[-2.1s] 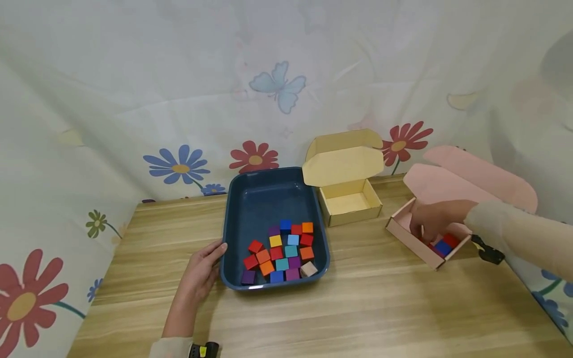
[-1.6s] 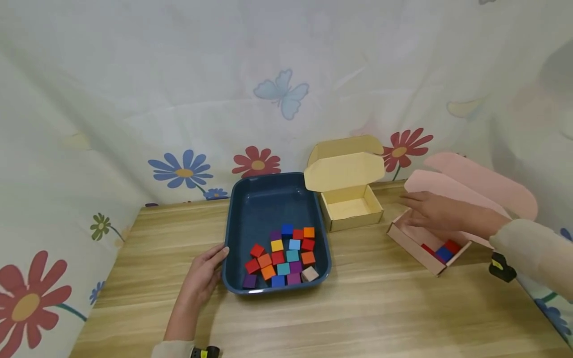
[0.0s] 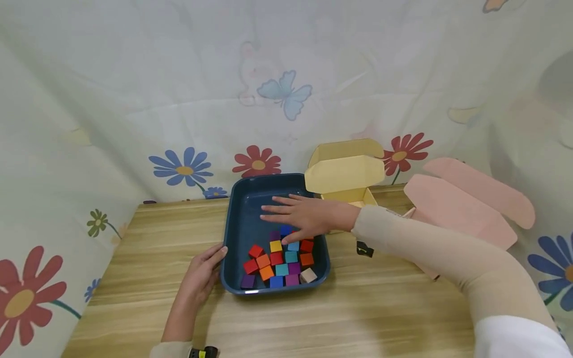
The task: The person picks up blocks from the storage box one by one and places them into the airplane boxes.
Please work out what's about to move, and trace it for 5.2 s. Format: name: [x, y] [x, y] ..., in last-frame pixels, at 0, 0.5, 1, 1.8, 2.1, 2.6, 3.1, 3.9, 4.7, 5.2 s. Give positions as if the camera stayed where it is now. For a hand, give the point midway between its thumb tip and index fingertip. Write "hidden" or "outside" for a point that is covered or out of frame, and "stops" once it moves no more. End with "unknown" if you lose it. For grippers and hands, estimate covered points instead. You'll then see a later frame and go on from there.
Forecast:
red wooden block: [255, 252] [255, 252] [256, 250] [259, 241] [263, 230] [279, 213] [302, 205] [388, 212] [425, 241] [427, 246]
right hand: [268, 229] [251, 246] [249, 253] [254, 247] [257, 235] [273, 218] [296, 206] [378, 216] [412, 247] [415, 251]

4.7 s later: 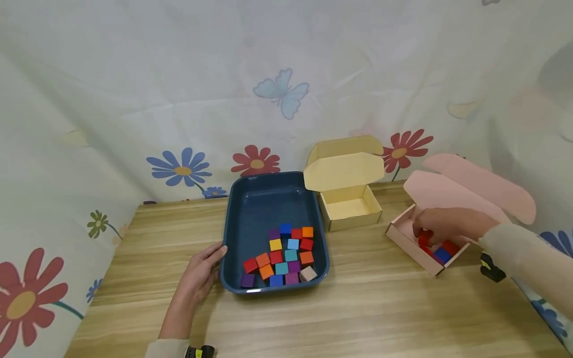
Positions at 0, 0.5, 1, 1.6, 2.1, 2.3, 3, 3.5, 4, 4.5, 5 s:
right hand: [413, 245] [416, 249] [413, 249] [397, 211] [374, 200] [358, 200] [296, 214] [272, 229] [265, 238] [267, 242] [266, 232]

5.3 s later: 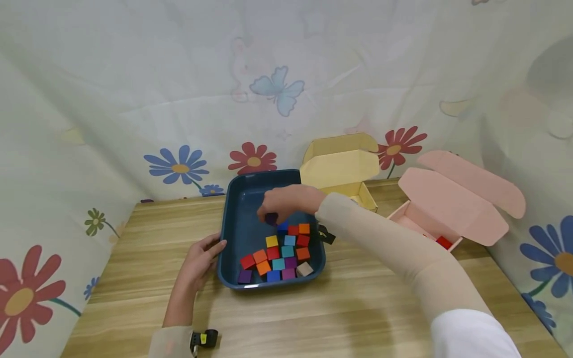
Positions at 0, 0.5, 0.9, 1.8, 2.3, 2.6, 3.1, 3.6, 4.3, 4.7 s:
dark purple wooden block: [271, 218] [287, 208] [308, 204] [370, 203] [415, 217] [420, 223] [425, 231] [427, 233] [430, 234] [432, 235]
right hand: [265, 224] [280, 215] [300, 209] [360, 208] [403, 221] [408, 226] [408, 227] [416, 231] [418, 233] [395, 221]

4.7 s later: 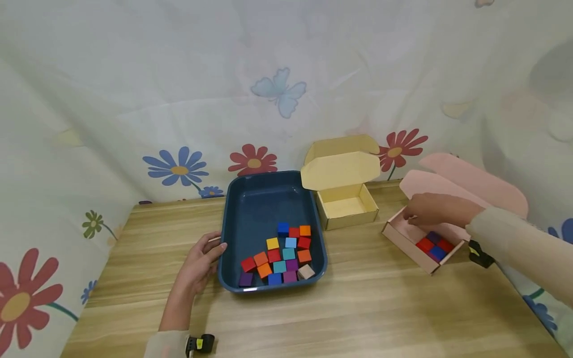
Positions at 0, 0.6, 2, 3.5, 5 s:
dark blue wooden block: [283, 229] [283, 229] hidden [287, 209] [381, 197]
right hand: [397, 223] [355, 193] [267, 229] [278, 211] [371, 201]

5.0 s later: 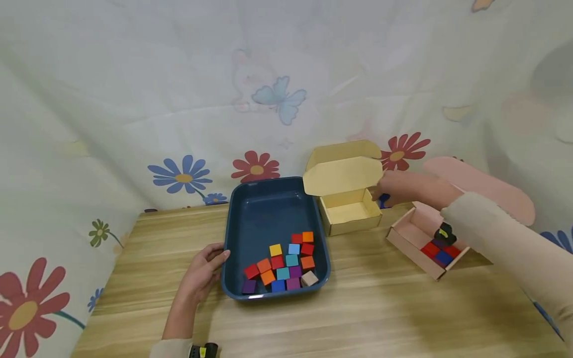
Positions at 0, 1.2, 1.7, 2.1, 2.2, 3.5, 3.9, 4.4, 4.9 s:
dark blue wooden block: [383, 201] [418, 231] [421, 234] [423, 235] [425, 235] stops
right hand: [373, 205] [406, 236] [409, 237] [415, 238] [416, 239] [347, 207] [316, 215] [277, 234] [260, 252]

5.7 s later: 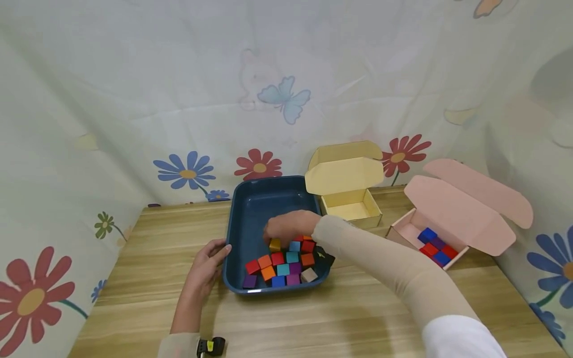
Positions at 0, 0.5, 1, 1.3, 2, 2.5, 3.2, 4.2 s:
yellow wooden block: [275, 245] [277, 237] [289, 223] [308, 215] [358, 209] [389, 208] [420, 230] [420, 240]
right hand: [271, 247] [271, 241] [283, 227] [302, 217] [349, 209] [380, 212] [406, 232] [403, 243]

